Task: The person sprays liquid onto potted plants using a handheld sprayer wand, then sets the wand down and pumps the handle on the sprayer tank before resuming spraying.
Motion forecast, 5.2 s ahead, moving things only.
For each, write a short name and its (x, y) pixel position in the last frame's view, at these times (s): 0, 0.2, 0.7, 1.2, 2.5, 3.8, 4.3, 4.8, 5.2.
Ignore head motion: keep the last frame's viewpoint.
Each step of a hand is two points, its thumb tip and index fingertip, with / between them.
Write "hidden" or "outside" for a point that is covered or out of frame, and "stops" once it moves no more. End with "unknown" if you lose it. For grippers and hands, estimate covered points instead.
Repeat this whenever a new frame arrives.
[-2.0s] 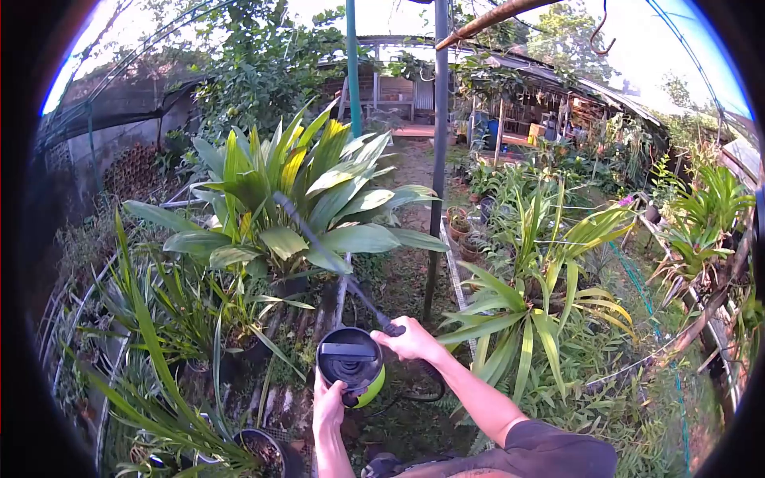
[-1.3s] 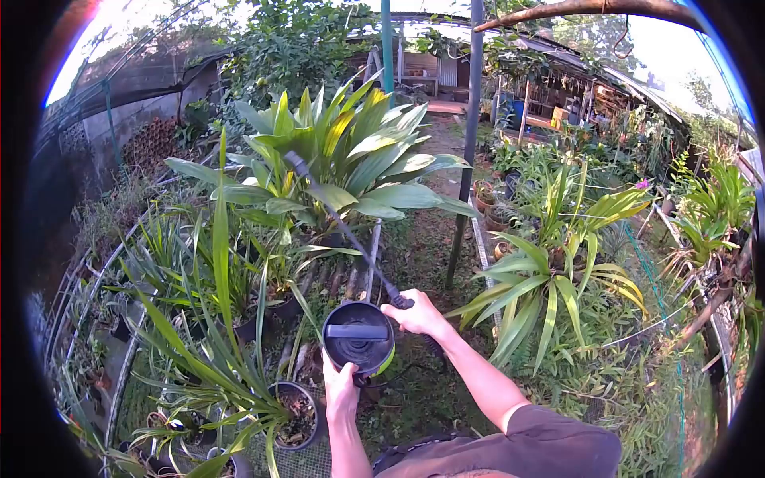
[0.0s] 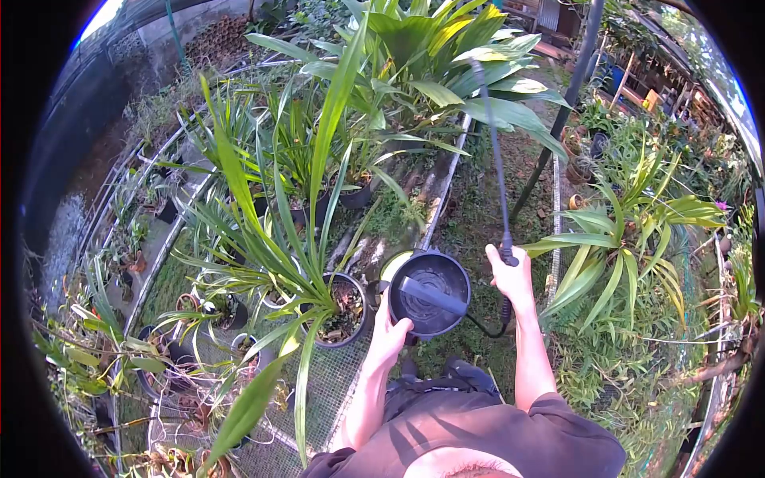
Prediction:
green pressure sprayer tank with black pump top: (426, 290) (440, 297) (453, 296) (446, 307) (436, 250) (404, 242) (415, 247) (427, 261) (439, 268)
black spray wand: (498, 173) (505, 173) (456, 206) (436, 228) (401, 179) (376, 140) (436, 177) (451, 203) (477, 197)
left hand: (408, 324)/(397, 280) (425, 332)/(409, 286) (448, 324)/(430, 295) (439, 329)/(423, 308) (430, 267)/(416, 255) (392, 256)/(379, 243) (400, 260)/(390, 246) (412, 274)/(403, 258) (424, 281)/(416, 264)
right hand: (488, 245)/(497, 265) (495, 249)/(506, 268) (495, 268)/(508, 278) (478, 274)/(490, 281) (440, 215)/(452, 218) (408, 187)/(423, 195) (466, 237)/(479, 245) (482, 266)/(489, 268) (491, 261)/(497, 266)

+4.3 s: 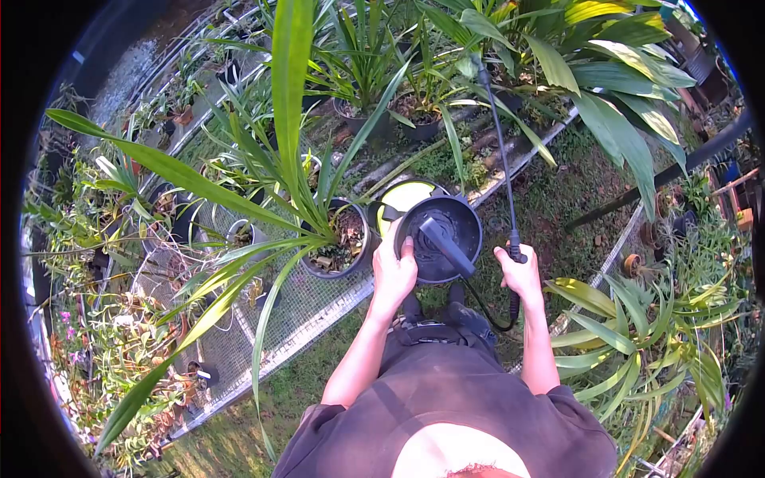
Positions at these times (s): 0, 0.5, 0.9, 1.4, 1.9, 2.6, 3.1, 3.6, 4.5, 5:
green pressure sprayer tank with black pump top: (432, 233) (437, 255) (441, 274) (447, 282) (447, 282) (441, 325) (412, 356) (374, 389) (399, 399) (459, 364)
black spray wand: (503, 161) (507, 198) (538, 209) (562, 207) (529, 209) (462, 244) (459, 268) (392, 314) (518, 291) (611, 246)
left hand: (407, 239)/(405, 217) (412, 260)/(411, 238) (417, 278)/(420, 255) (425, 284)/(432, 264) (423, 287)/(425, 262) (417, 336)/(413, 315) (392, 365)/(387, 347) (358, 399)/(349, 380) (374, 399)/(373, 380) (432, 356)/(441, 336)
right hand: (497, 248)/(506, 265) (498, 283)/(504, 290) (510, 285)/(513, 293) (515, 271)/(517, 282) (509, 293)/(514, 301) (497, 317)/(506, 320) (485, 354)/(498, 357) (442, 383)/(450, 388) (482, 353)/(485, 361) (570, 294)/(566, 317)

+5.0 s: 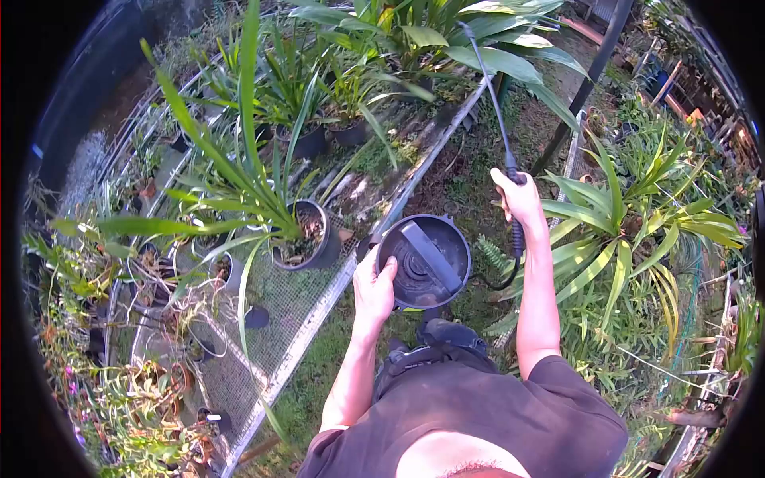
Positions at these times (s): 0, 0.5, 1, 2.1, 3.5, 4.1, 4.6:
green pressure sprayer tank with black pump top: (422, 262) (433, 201) (416, 181) (371, 190) (349, 179) (343, 178) (333, 198)
black spray wand: (498, 114) (489, 54) (494, 60) (388, 114) (310, 173) stops
left hand: (393, 260)/(394, 240) (403, 199)/(408, 187) (384, 177)/(384, 159) (344, 185)/(345, 174) (319, 176)/(320, 179) (325, 178)/(319, 174) (310, 196)/(312, 186)
right hand: (492, 170)/(503, 192) (494, 123)/(503, 140) (488, 132)/(504, 152) (424, 194)/(439, 202) (357, 146)/(356, 154) (328, 141)/(337, 132) (303, 175)/(321, 167)

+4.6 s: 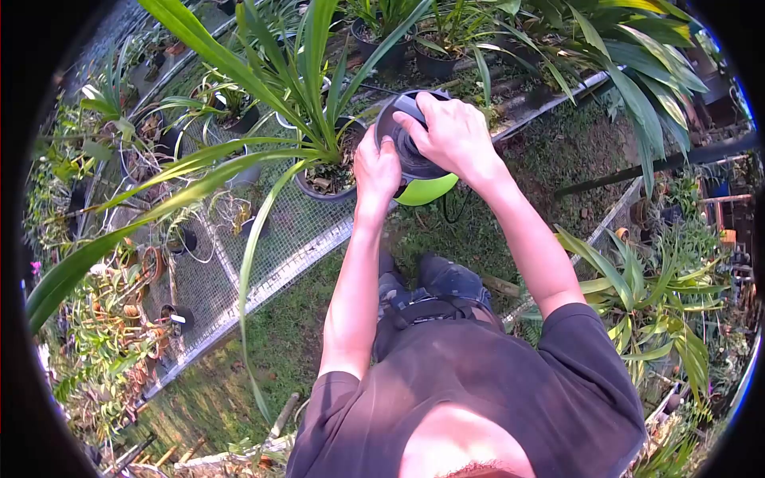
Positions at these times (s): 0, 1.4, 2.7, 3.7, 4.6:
green pressure sprayer tank with black pump top: (420, 155) (474, 135) (462, 147) (485, 144) (478, 155)
left hand: (387, 136)/(391, 121) (447, 110)/(443, 95) (446, 105)/(439, 92) (452, 113)/(444, 95) (457, 116)/(456, 105)
right hand: (399, 115)/(425, 112) (481, 81)/(492, 79) (471, 71)/(473, 81) (540, 27)/(537, 51) (485, 98)/(486, 106)

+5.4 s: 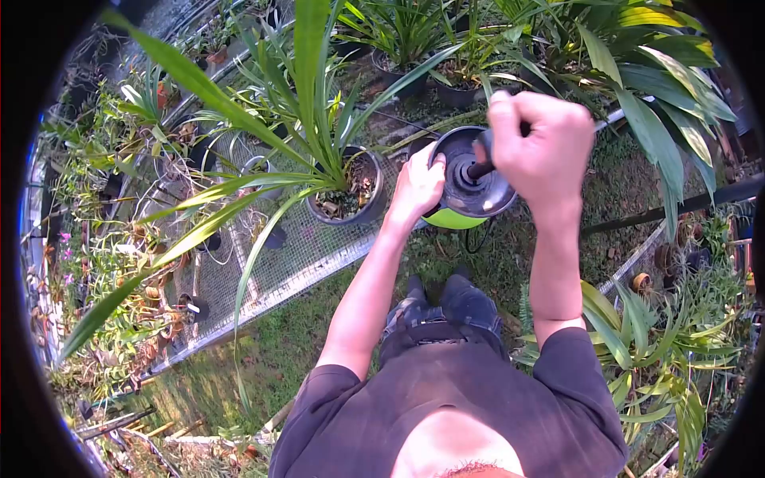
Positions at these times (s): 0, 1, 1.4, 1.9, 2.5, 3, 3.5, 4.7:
green pressure sprayer tank with black pump top: (466, 179) (485, 130) (473, 143) (459, 158) (454, 162) (463, 166) (484, 173) (480, 167)
left hand: (440, 157)/(444, 145) (428, 142)/(421, 130) (434, 135)/(443, 117) (435, 122)/(440, 129) (436, 127)/(438, 137) (446, 135)/(445, 136) (455, 139)/(451, 136) (461, 138)/(463, 137)
right hand: (492, 101)/(501, 126) (441, 146)/(454, 146) (488, 94)/(507, 109) (434, 126)/(446, 133) (441, 117)/(452, 131) (476, 104)/(482, 120) (518, 69)/(523, 107) (469, 141)/(479, 151)

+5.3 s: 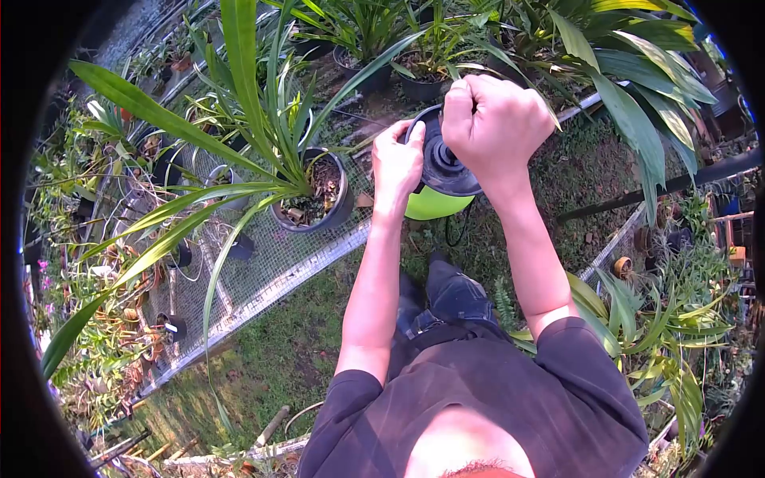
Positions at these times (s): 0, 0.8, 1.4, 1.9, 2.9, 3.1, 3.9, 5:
green pressure sprayer tank with black pump top: (443, 167) (446, 154) (452, 155) (448, 151) (461, 162) (475, 163) (463, 165) (472, 157)
left hand: (422, 125)/(418, 125) (426, 127)/(419, 126) (426, 129)/(421, 129) (426, 121)/(425, 123) (440, 134)/(437, 139) (439, 136)/(435, 139) (443, 135)/(438, 138) (444, 131)/(440, 136)
right hand: (459, 85)/(466, 100) (476, 77)/(480, 97) (493, 43)/(502, 78) (442, 116)/(447, 121) (459, 135)/(467, 141) (525, 102)/(521, 110) (475, 138)/(474, 140) (507, 112)/(504, 122)

